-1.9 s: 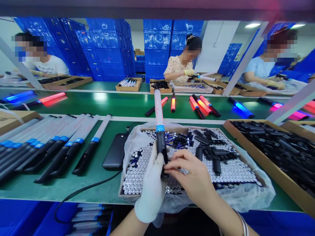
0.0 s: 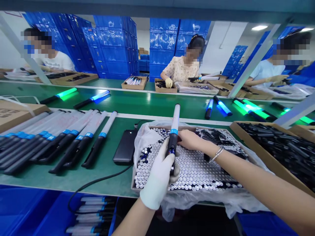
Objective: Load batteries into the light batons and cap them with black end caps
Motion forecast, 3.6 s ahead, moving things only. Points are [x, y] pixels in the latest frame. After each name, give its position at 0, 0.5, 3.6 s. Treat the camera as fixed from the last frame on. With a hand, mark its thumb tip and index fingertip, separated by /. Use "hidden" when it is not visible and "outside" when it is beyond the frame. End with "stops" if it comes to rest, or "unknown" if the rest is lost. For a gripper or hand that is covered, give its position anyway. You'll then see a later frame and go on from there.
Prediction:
light baton with black handle: [174, 134] [174, 135] [172, 124]
left hand: [176, 154]/[168, 137] [171, 145]/[169, 140] [164, 150]/[166, 135]
right hand: [179, 141]/[176, 142] [183, 148]/[177, 146] [183, 160]/[181, 151]

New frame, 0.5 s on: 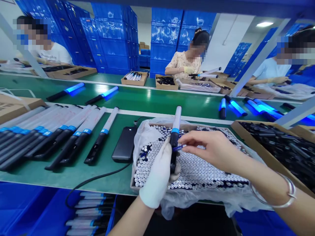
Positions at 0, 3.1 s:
light baton with black handle: [175, 133] [175, 122]
left hand: [173, 143]/[170, 138] [166, 149]/[167, 133]
right hand: [185, 146]/[179, 145] [186, 159]/[183, 150]

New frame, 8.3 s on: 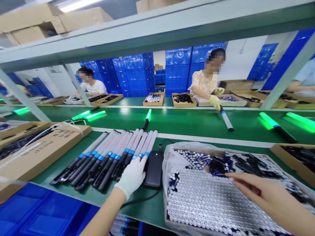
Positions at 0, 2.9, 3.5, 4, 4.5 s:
light baton with black handle: [147, 154] [187, 156] [192, 158] [190, 156] [197, 157]
left hand: [142, 171]/[147, 157] [193, 176]/[185, 161] [196, 177]/[189, 162] [194, 171]/[183, 157] [188, 162]/[196, 165]
right hand: [235, 183]/[226, 178] [209, 162]/[202, 155] [205, 169]/[195, 165] [202, 157]/[202, 160] [199, 170]/[192, 164]

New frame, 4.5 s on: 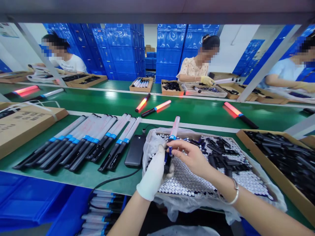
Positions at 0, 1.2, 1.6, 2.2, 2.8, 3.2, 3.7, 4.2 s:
light baton with black handle: [172, 139] hidden hidden [239, 129] [232, 130] [197, 130] [204, 130] [198, 131]
black end cap: hidden hidden hidden hidden [299, 159] [216, 146] hidden hidden
right hand: [172, 150]/[167, 145] [175, 158]/[166, 160] [209, 159]/[196, 155] [295, 167]/[299, 164] [303, 156]/[284, 146] [224, 146]/[219, 145] [295, 145]/[285, 144] [275, 132]/[275, 128]

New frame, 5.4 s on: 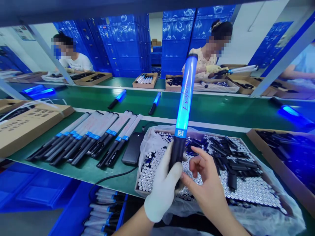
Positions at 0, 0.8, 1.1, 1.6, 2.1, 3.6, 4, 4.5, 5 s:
light baton with black handle: [181, 131] [174, 88] [173, 103] stops
light baton with black handle: [124, 139] [124, 139] [124, 139] [123, 135] [159, 128] [167, 135] [167, 138] [166, 136] [174, 140]
left hand: [179, 162]/[175, 148] [168, 107]/[164, 107] unknown

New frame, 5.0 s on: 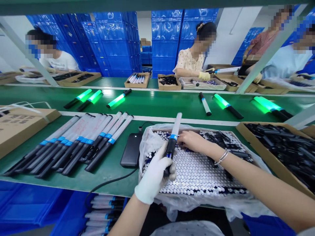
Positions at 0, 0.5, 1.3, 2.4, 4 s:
light baton with black handle: [173, 138] [174, 136] [177, 134] [190, 130] [181, 131]
left hand: [173, 161]/[166, 141] [170, 145]/[171, 140] [194, 157]/[179, 141] [204, 155]/[186, 135] [191, 144]/[178, 136]
right hand: [181, 144]/[179, 146] [179, 149]/[175, 145] [215, 155]/[209, 148] [219, 159]/[210, 153] [254, 122]/[243, 121]

